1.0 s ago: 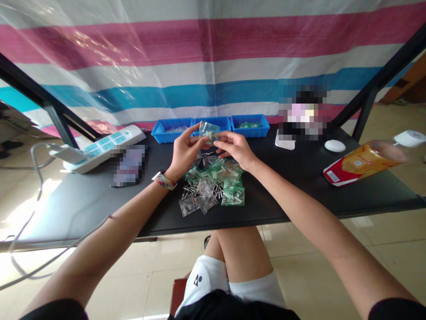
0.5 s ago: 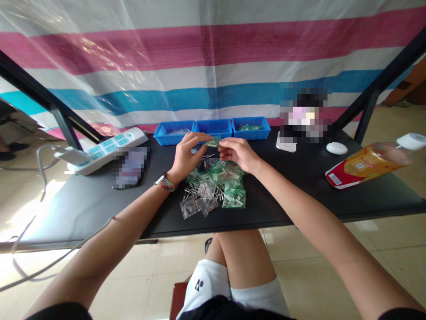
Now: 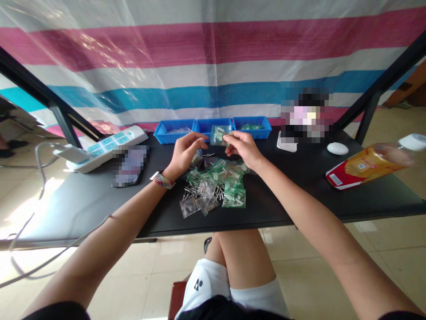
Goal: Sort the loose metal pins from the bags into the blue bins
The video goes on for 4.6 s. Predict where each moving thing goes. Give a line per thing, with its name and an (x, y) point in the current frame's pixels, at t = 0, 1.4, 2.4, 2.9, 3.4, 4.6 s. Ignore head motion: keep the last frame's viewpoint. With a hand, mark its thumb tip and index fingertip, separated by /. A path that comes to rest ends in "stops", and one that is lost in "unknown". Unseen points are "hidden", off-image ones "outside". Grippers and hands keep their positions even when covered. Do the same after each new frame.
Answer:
green bag of pins: (220, 135) (251, 126) hidden hidden hidden hidden
left hand: (206, 141)/(208, 143) (211, 145)/(209, 144) (204, 156)/(210, 155) (206, 152)/(210, 148) (209, 150)/(214, 139) (215, 147)/(204, 148)
right hand: (221, 134)/(227, 141) (219, 141)/(223, 145) (223, 128)/(224, 135) (215, 147)/(215, 151) (216, 151)/(207, 150) (212, 148)/(214, 143)

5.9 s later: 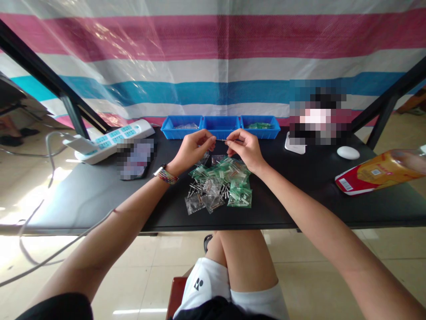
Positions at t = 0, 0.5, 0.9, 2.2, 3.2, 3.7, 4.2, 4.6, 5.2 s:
small clear plastic bag: hidden (202, 156) (199, 154) (220, 138) (190, 126) hidden hidden hidden hidden
small clear plastic bag: hidden (218, 159) (218, 159) (218, 159) (217, 160) (219, 159) (218, 153) (217, 142) (217, 145)
left hand: (217, 139)/(212, 146) (202, 147)/(206, 147) (207, 159)/(205, 155) (214, 144)/(221, 133) (184, 126)/(183, 122) (195, 132)/(196, 130) (207, 144)/(212, 139) (217, 144)/(214, 140) (217, 143)/(216, 142)
right hand: (224, 142)/(229, 141) (233, 132)/(230, 129) (226, 142)/(223, 144) (222, 139)/(224, 142) (217, 164)/(218, 161) (219, 162)/(220, 163) (219, 153)/(219, 156) (218, 142)/(218, 142) (222, 140)/(223, 136)

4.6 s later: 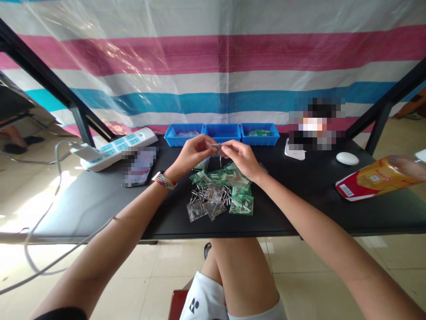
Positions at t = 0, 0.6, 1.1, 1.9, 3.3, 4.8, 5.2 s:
small clear plastic bag: (219, 149) (219, 153) (219, 145) (221, 146) (193, 133) hidden hidden
metal pin: (220, 162) (220, 162) (220, 162) (220, 162) hidden (218, 148) (215, 151)
left hand: (219, 152)/(216, 148) (218, 151)/(218, 150) (219, 150)/(219, 150) (219, 152)/(222, 149) (185, 135)/(187, 133) (214, 148)/(213, 151) (210, 147)/(209, 154)
right hand: (220, 150)/(220, 150) (224, 148)/(224, 144) (226, 144)/(225, 145) (222, 150)/(225, 144) (231, 159)/(227, 163) (222, 149)/(226, 150) (223, 150)/(228, 150)

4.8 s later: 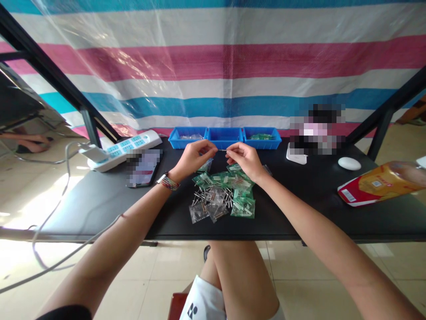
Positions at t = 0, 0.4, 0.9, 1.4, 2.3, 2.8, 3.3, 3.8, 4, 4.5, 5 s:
small clear plastic bag: (208, 164) (208, 164) (207, 159) (220, 154) (223, 151) (220, 152) (221, 154) (190, 132) (196, 137) hidden hidden
green bag of pins: (234, 168) (234, 168) (234, 168) (234, 168) (234, 168) (234, 168) (234, 168) (234, 168) (234, 167) (234, 162) (229, 152)
left hand: (218, 151)/(216, 153) (213, 149)/(212, 156) (208, 163)/(211, 158) (220, 151)/(219, 150) (220, 156)/(227, 150) (223, 155)/(225, 145) (219, 154)/(224, 150) (192, 130)/(193, 139) (187, 129)/(192, 137) (200, 142)/(203, 138) (223, 155)/(223, 155)
right hand: (225, 151)/(229, 153) (227, 152)/(231, 152) (239, 148)/(234, 145) (226, 159)/(220, 149) (223, 151)/(227, 158) (222, 153)/(226, 156) (223, 151)/(228, 158) (233, 152)/(233, 157) (236, 165)/(233, 162) (233, 162)/(237, 158) (228, 146)/(227, 150)

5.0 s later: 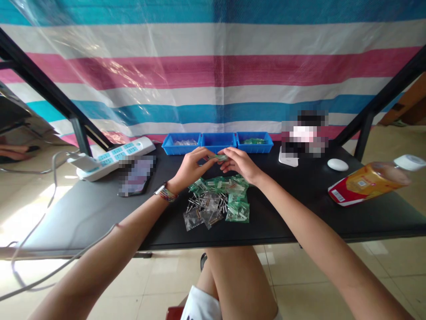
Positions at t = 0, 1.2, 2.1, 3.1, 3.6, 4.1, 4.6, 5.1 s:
green bag of pins: (222, 158) (214, 157) (225, 141) (251, 140) hidden hidden hidden hidden
small clear plastic bag: hidden hidden hidden (238, 168) (220, 162) (220, 159) (191, 140) (191, 143)
left hand: (217, 161)/(216, 162) (207, 155)/(213, 145) (212, 154)/(212, 158) (208, 158)/(211, 150) (216, 163)/(220, 160) (211, 158)/(217, 150) (188, 137)/(189, 142) (182, 141)/(185, 141)
right hand: (221, 153)/(220, 156) (218, 156)/(224, 164) (230, 146)/(232, 150) (240, 170)/(239, 168) (222, 159)/(220, 153) (220, 157)/(223, 160) (246, 170)/(247, 165) (254, 173)/(259, 167)

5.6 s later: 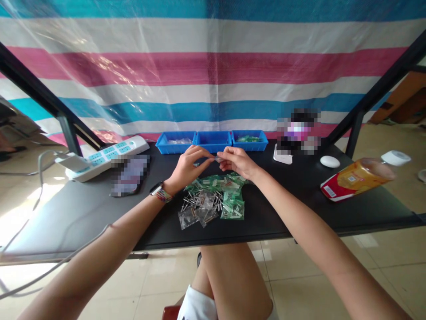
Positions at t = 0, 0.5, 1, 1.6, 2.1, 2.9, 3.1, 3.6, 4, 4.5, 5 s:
small clear plastic bag: (216, 158) (212, 151) (202, 144) (184, 141) hidden hidden hidden hidden hidden hidden hidden
small clear plastic bag: hidden hidden hidden (249, 177) (244, 160) (212, 152) (214, 156) (212, 155) (215, 154) (213, 153) (200, 141)
left hand: (214, 160)/(213, 159) (205, 152)/(207, 147) (203, 148)/(201, 143) (180, 141)/(174, 128) (196, 152)/(198, 140) (207, 157)/(210, 147) (211, 158)/(212, 157) (208, 158)/(212, 142) (213, 160)/(216, 158) (209, 164)/(213, 145) (198, 145)/(198, 142)
right hand: (216, 154)/(226, 156) (214, 153)/(219, 158) (222, 145)/(223, 155) (252, 182)/(251, 175) (246, 161)/(250, 157) (217, 153)/(219, 159) (218, 151)/(219, 160) (216, 155)/(219, 159) (219, 153)/(219, 157) (217, 155)/(220, 157) (224, 151)/(222, 155)

